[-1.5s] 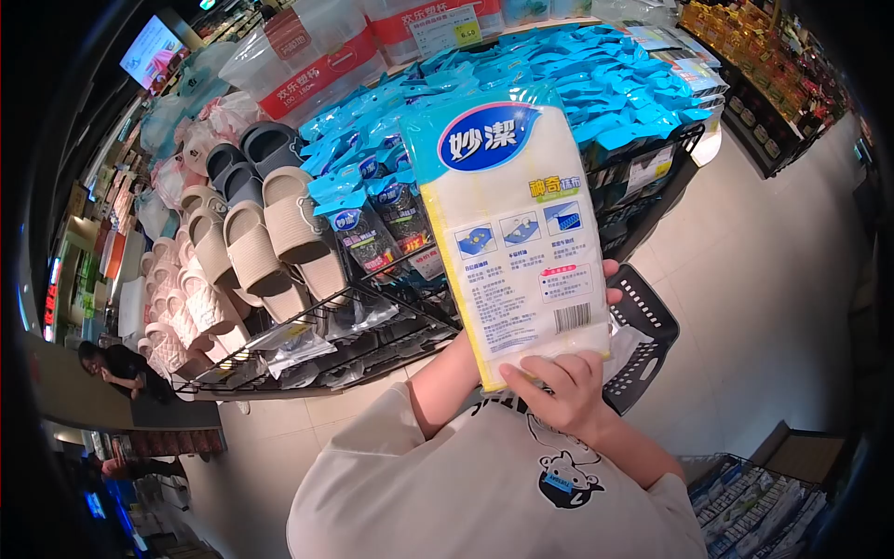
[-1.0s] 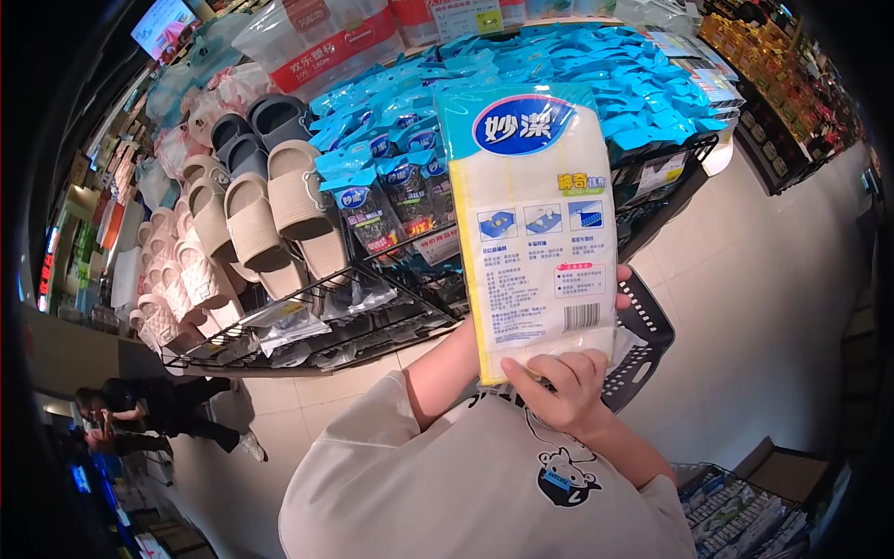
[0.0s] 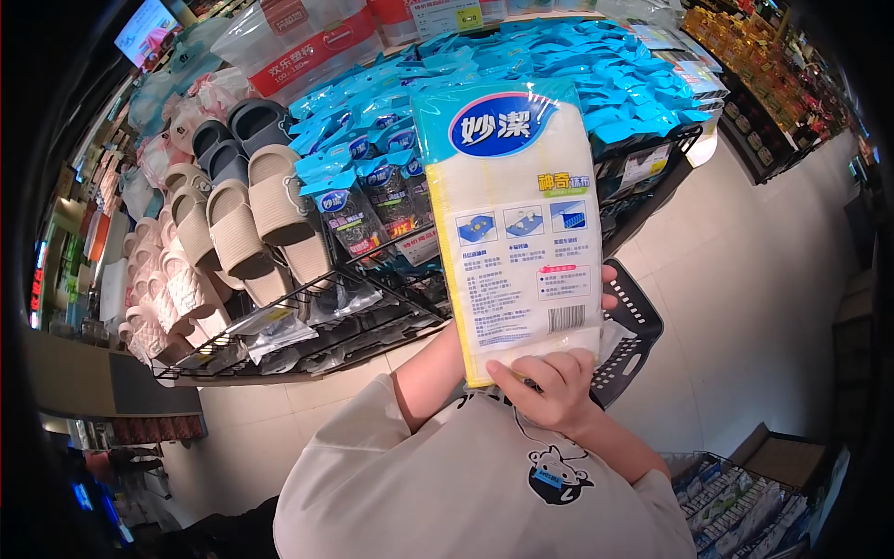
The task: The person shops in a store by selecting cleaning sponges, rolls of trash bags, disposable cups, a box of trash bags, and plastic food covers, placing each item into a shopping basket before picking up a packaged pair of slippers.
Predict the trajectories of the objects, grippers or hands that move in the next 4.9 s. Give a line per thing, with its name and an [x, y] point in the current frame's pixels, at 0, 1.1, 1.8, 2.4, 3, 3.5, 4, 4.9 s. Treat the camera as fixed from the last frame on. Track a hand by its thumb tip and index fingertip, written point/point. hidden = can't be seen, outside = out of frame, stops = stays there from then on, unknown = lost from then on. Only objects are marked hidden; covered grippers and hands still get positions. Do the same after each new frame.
white and blue cleaning cloth pack: [515, 231] [596, 257] [592, 341] [593, 321] stops
dark gray wheeled shopping basket: [622, 333] [622, 333] [622, 333] [622, 333] [639, 329] [610, 328] [618, 322] [681, 303]
right hand: [516, 379]/[499, 369] [604, 365]/[625, 343] [610, 356]/[605, 356] [587, 357]/[584, 360] [588, 396]/[588, 388] [571, 387]/[577, 387] [574, 363]/[584, 365] [662, 352]/[667, 351]

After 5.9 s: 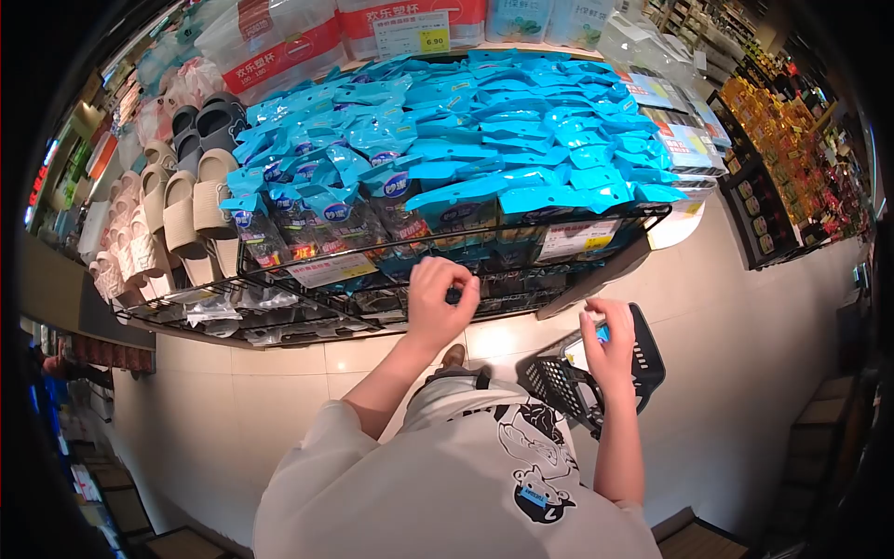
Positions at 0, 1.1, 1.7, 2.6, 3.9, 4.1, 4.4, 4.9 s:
green and yellow sponge pack: [454, 217] [458, 200] [501, 232] [507, 255] [501, 254] [505, 256] [519, 260] [550, 274]
left hand: [472, 281]/[466, 284] [424, 229]/[428, 195] [470, 274]/[467, 217] [525, 302]/[511, 329] [513, 299]/[502, 319] [518, 299]/[506, 320] [528, 299]/[514, 325] [568, 312]/[547, 340]
right hand: [586, 318]/[591, 304] [482, 128]/[492, 116] [543, 150]/[528, 158] [544, 207]/[552, 188] [540, 189]/[537, 186] [547, 192]/[544, 186] [573, 202]/[569, 197] [619, 231]/[613, 228]

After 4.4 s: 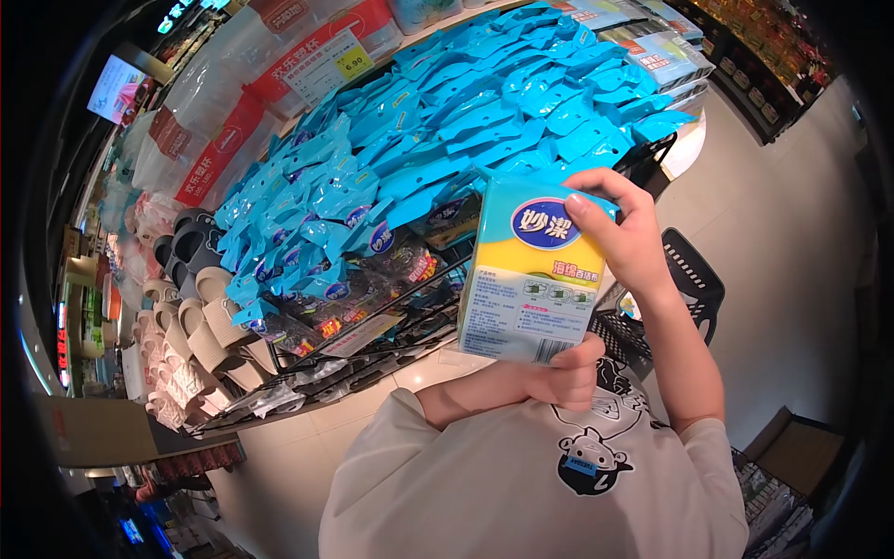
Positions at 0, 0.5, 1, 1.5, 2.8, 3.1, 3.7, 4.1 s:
green and yellow sponge pack: [536, 270] [556, 269] [568, 268] [597, 267] [641, 314] [628, 315] [691, 237] [691, 237]
dark gray wheeled shopping basket: [659, 300] [659, 300] [659, 300] [659, 300] [659, 300] [659, 300] [659, 300] [698, 302]
left hand: [555, 332]/[550, 360] [603, 332]/[589, 364] [632, 320]/[626, 355] [612, 284]/[613, 298] [651, 324]/[644, 321] [655, 325]/[650, 324] [679, 335]/[673, 337] [656, 378]/[654, 370]
right hand: [568, 204]/[562, 193] [634, 213]/[625, 206] [664, 218]/[656, 202] [660, 297]/[643, 293] [660, 322]/[658, 323] [654, 314]/[652, 308] [674, 342]/[671, 346] [665, 388]/[666, 385]

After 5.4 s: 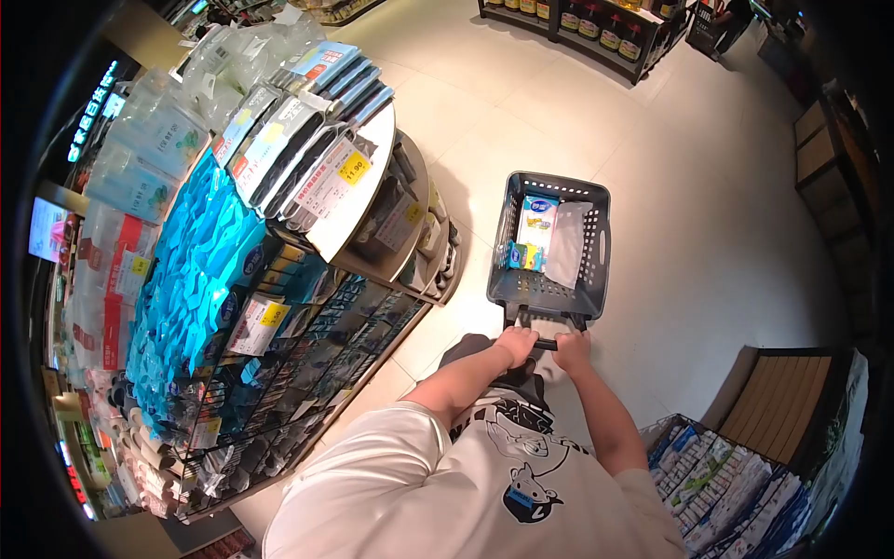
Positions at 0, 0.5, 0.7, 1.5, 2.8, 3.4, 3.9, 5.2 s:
pack of trash bag rolls: [284, 147] [284, 147] [284, 147] [284, 147] [284, 147] [272, 152] [337, 91] [349, 80]
dark gray wheeled shopping basket: [550, 246] [550, 195] [544, 176] [518, 124] [449, 111] [392, 64] stops
left hand: [526, 351]/[532, 339] [590, 274]/[594, 268] [604, 230]/[605, 225] [562, 148]/[554, 140] [471, 96]/[471, 102] [321, 118]/[325, 118] [339, 110]/[347, 105] [382, 78]/[379, 83]
right hand: [557, 347]/[559, 344] [619, 264]/[620, 256] [628, 214]/[624, 206] [569, 123]/[567, 123] [514, 102]/[494, 92] [302, 110]/[314, 117] [377, 40]/[373, 55] [396, 35]/[382, 53]

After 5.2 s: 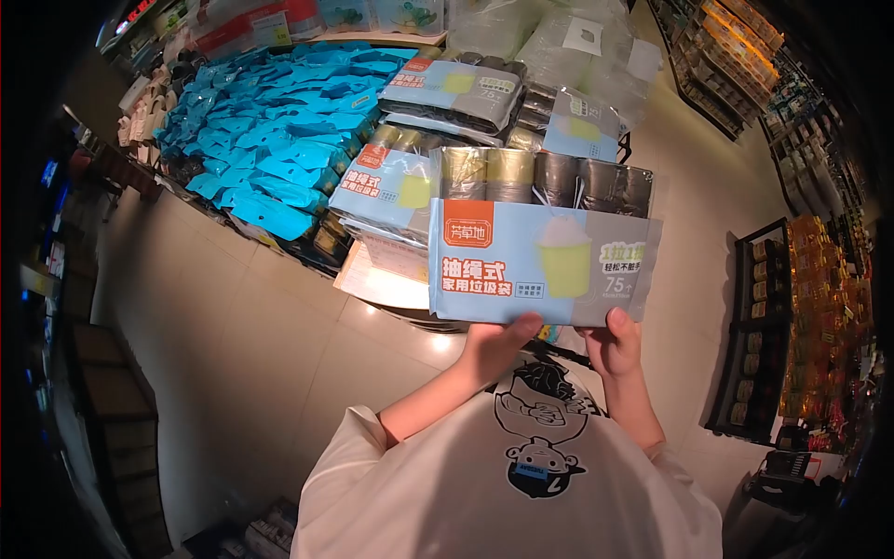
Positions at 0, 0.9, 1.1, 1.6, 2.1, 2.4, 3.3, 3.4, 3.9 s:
pack of trash bag rolls: [542, 240] [544, 233] [574, 246] [684, 348] [695, 423] [699, 431] [688, 431] [689, 430] [714, 428]
left hand: [535, 320]/[539, 299] [536, 298]/[548, 273] [558, 310]/[563, 276] [672, 404]/[672, 365] [695, 469]/[695, 449] [694, 477]/[694, 460] [681, 474]/[680, 456] [682, 472]/[681, 453] [688, 447]/[712, 442]
right hand: [619, 311]/[597, 278] [609, 304]/[599, 283] [629, 322]/[622, 296] [708, 419]/[718, 390] [704, 472]/[708, 454] [708, 478]/[710, 460] [698, 479]/[719, 455] [698, 480]/[718, 456] [715, 479]/[726, 445]

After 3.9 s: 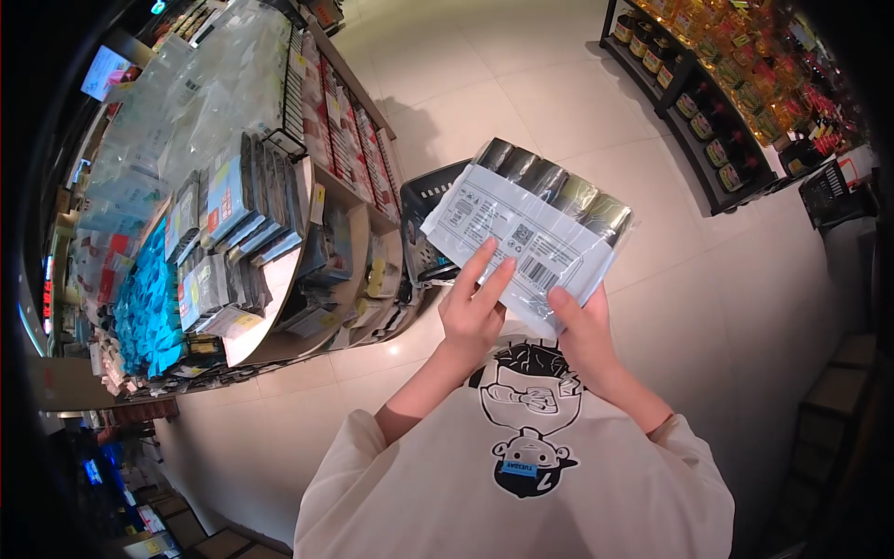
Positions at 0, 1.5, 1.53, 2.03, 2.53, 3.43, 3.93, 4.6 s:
pack of trash bag rolls: [525, 233] [447, 228] [446, 228] [454, 229] [443, 252] [480, 223] [463, 249] [451, 231]
left hand: [504, 284]/[508, 256] [342, 256]/[355, 225] [344, 256]/[357, 224] [367, 257]/[379, 224] [355, 212]/[387, 200] [397, 235]/[416, 223] [434, 237]/[440, 240] [440, 241]/[439, 245]
right hand: [545, 301]/[563, 237] [430, 229]/[424, 203] [432, 228]/[425, 202] [460, 233]/[448, 208] [421, 243]/[419, 221] [447, 216]/[454, 218] [459, 222]/[460, 230] [477, 241]/[476, 247]

